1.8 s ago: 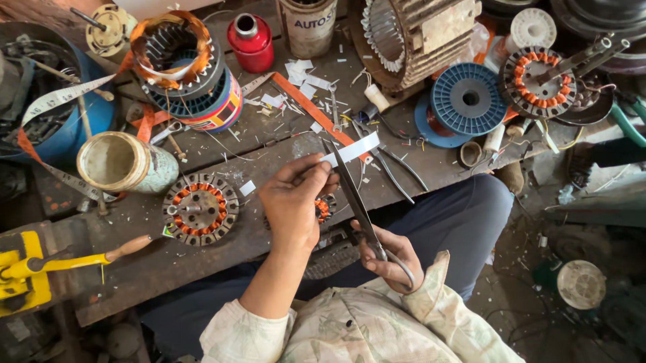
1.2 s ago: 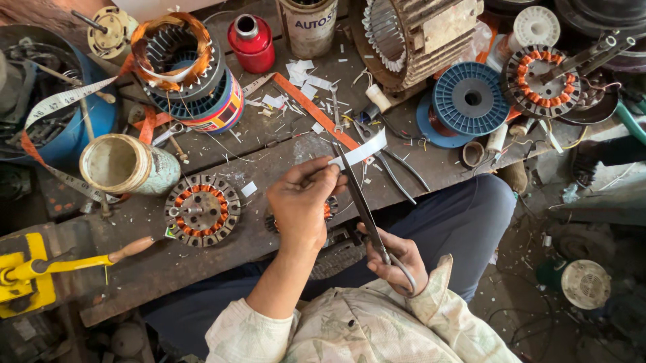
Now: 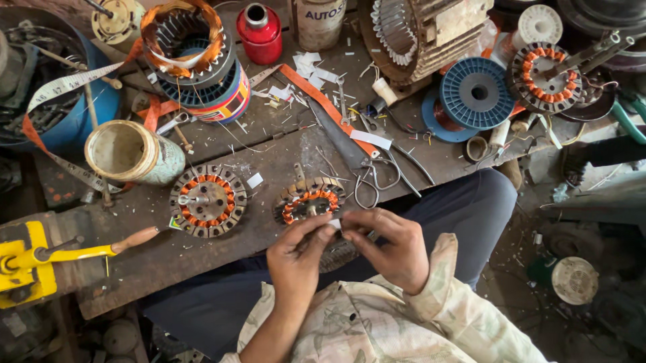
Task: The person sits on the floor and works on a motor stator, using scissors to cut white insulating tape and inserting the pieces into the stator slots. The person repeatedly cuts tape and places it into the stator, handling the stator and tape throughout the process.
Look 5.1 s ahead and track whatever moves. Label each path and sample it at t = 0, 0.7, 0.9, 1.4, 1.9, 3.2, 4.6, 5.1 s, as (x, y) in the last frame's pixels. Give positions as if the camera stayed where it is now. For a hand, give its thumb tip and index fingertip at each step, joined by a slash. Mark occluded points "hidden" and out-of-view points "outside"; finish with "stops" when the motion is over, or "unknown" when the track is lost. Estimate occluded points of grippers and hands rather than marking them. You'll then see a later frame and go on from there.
small copper-wound stator with shaft: (309, 202) (309, 202) (309, 202) (309, 202) (309, 202) (309, 202) (319, 196) (323, 198)
small white tape piece: (335, 224) (334, 237) (333, 235) (336, 242) (344, 248) (340, 261) (329, 198) (335, 198)
left hand: (328, 231)/(325, 218) (331, 239)/(330, 230) (327, 236)/(325, 229) (335, 245)/(331, 240) (339, 249)/(339, 238) (335, 255)/(331, 256) (321, 201)/(312, 184) (327, 205)/(317, 186)
right hand: (352, 237)/(352, 217) (343, 245)/(344, 237) (342, 243)/(343, 232) (348, 248)/(352, 240) (349, 253)/(354, 244) (349, 263)/(350, 255) (340, 204)/(337, 199) (346, 205)/(344, 199)

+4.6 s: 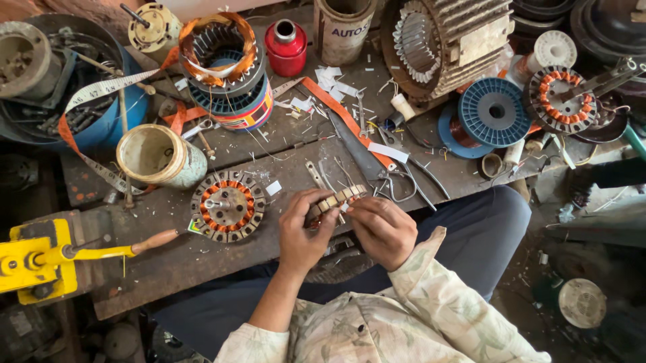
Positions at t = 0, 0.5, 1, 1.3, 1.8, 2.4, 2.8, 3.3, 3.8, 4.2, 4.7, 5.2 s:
small copper-wound stator with shaft: (335, 204) (338, 206) (339, 206) (341, 206) (345, 206) (353, 202) (356, 203) (330, 199) (325, 199) (327, 200) (338, 210) (349, 233)
small white tape piece: (344, 207) (350, 207) (351, 209) (352, 208) (357, 208) (347, 203) (341, 201) (334, 198) (328, 202) (330, 203) hidden hidden
left hand: (336, 209)/(328, 193) (340, 213)/(332, 195) (344, 214)/(334, 196) (347, 214)/(339, 194) (351, 215)/(343, 195) (362, 210)/(355, 190) (357, 212)/(357, 188) (331, 206)/(318, 184) (329, 209)/(314, 190) (329, 206)/(316, 192) (347, 223)/(334, 198) (351, 248)/(346, 228)
right hand: (355, 213)/(353, 207) (360, 214)/(359, 208) (361, 213)/(360, 210) (360, 215)/(360, 209) (365, 221)/(361, 210) (373, 213)/(371, 203) (378, 219)/(370, 202) (360, 203)/(367, 182) (333, 209)/(341, 186) (336, 210)/(346, 192) (351, 218)/(362, 199) (359, 241)/(376, 228)

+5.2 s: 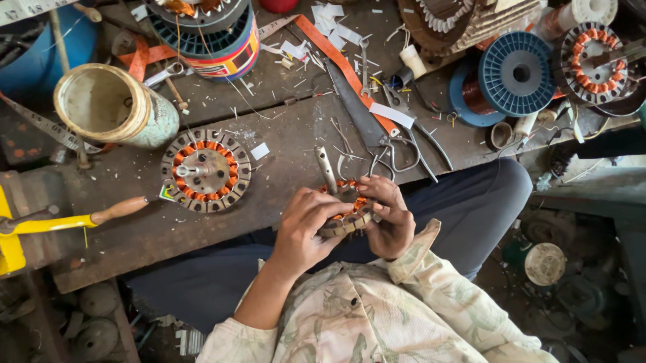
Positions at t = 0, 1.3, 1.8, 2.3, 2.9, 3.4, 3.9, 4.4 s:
small copper-wound stator with shaft: (348, 212) (331, 195) (325, 177) (319, 177) (322, 181) (325, 173) (323, 177) (318, 177)
left hand: (348, 227)/(346, 207) (334, 193)/(329, 171) (330, 179)/(321, 158) (322, 176)/(306, 158) (326, 181)/(312, 150) (328, 179)/(327, 149) (317, 180)/(308, 174) (307, 187)/(309, 178)
right hand: (357, 220)/(379, 207) (341, 196)/(356, 177) (350, 184)/(336, 173) (344, 180)/(352, 149) (339, 177)/(339, 166) (348, 178)/(336, 166) (339, 177)/(330, 165) (337, 183)/(326, 171)

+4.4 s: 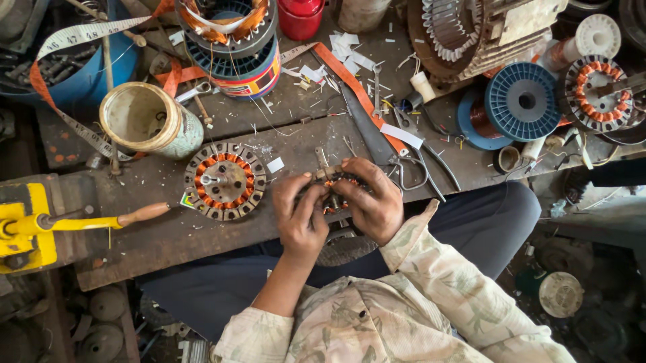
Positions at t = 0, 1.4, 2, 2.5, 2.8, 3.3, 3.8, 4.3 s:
large metal scissors: (378, 145) (383, 152) (424, 213) (404, 205) (405, 206) (410, 217) (384, 149) (383, 152)
small copper-wound stator with shaft: (329, 186) (344, 195) stops
white insulating tape strip: (401, 136) (285, 140) (348, 117) (387, 139) (389, 143) (370, 156) stops
small white tape piece: hidden hidden hidden hidden hidden (391, 171) (343, 220) (361, 234)
left hand: (318, 197)/(320, 189) (269, 166)/(262, 162) (334, 143)/(332, 135) (381, 154)/(377, 142) (385, 156)/(381, 145) (388, 177)/(382, 165) (336, 226)/(333, 217) (351, 234)/(350, 224)
right hand: (347, 194)/(337, 182) (387, 188)/(395, 153) (454, 269)/(404, 216) (397, 262)/(393, 207) (397, 261)/(395, 211) (399, 260)/(402, 218) (394, 185)/(396, 159) (369, 235)/(371, 227)

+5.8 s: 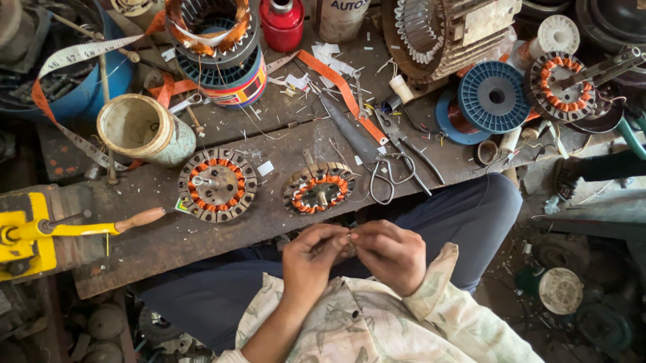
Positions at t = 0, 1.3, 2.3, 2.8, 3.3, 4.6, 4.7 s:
small copper-wound stator with shaft: (319, 190) (331, 188) (337, 187) (341, 188) (379, 194) (379, 184) (377, 183)
small white tape piece: (350, 236) (348, 187) (348, 192) hidden hidden (370, 194) (370, 194)
left hand: (343, 239)/(344, 232) (328, 195)/(320, 173) (342, 198)/(335, 177) (343, 202)/(335, 179) (339, 206)/(329, 179) (361, 197)/(357, 176) (360, 198)/(356, 177)
right hand: (355, 244)/(356, 238) (353, 191)/(357, 181) (358, 203)/(355, 194) (361, 212)/(352, 197) (375, 221)/(369, 209) (378, 205)/(381, 197) (377, 205)/(380, 196)

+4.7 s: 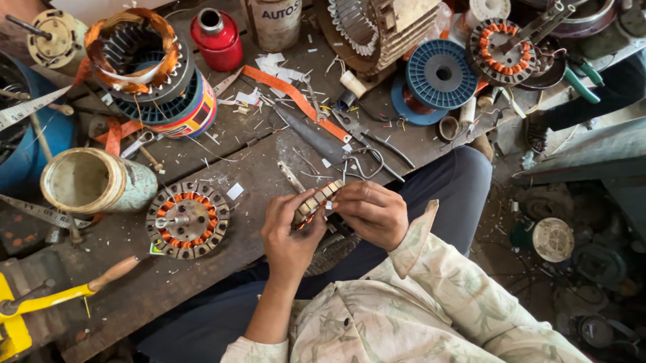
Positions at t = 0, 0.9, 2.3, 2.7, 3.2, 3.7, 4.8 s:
small copper-wound stator with shaft: (317, 202) (317, 202) (298, 207) (302, 211) (301, 214) (302, 216) (297, 210)
small white tape piece: (329, 205) (327, 203) (306, 208) (312, 212) hidden hidden hidden
left hand: (321, 210)/(310, 191) (322, 210)/(311, 189) (310, 213)/(292, 198) (309, 214)/(294, 201) (315, 221)/(299, 200) (313, 221)/(301, 202) (309, 219)/(301, 195)
right hand: (339, 213)/(338, 205) (338, 214)/(331, 204) (318, 213)/(315, 186) (317, 214)/(316, 193) (314, 217)/(316, 194) (316, 218)/(318, 198) (321, 216)/(311, 207)

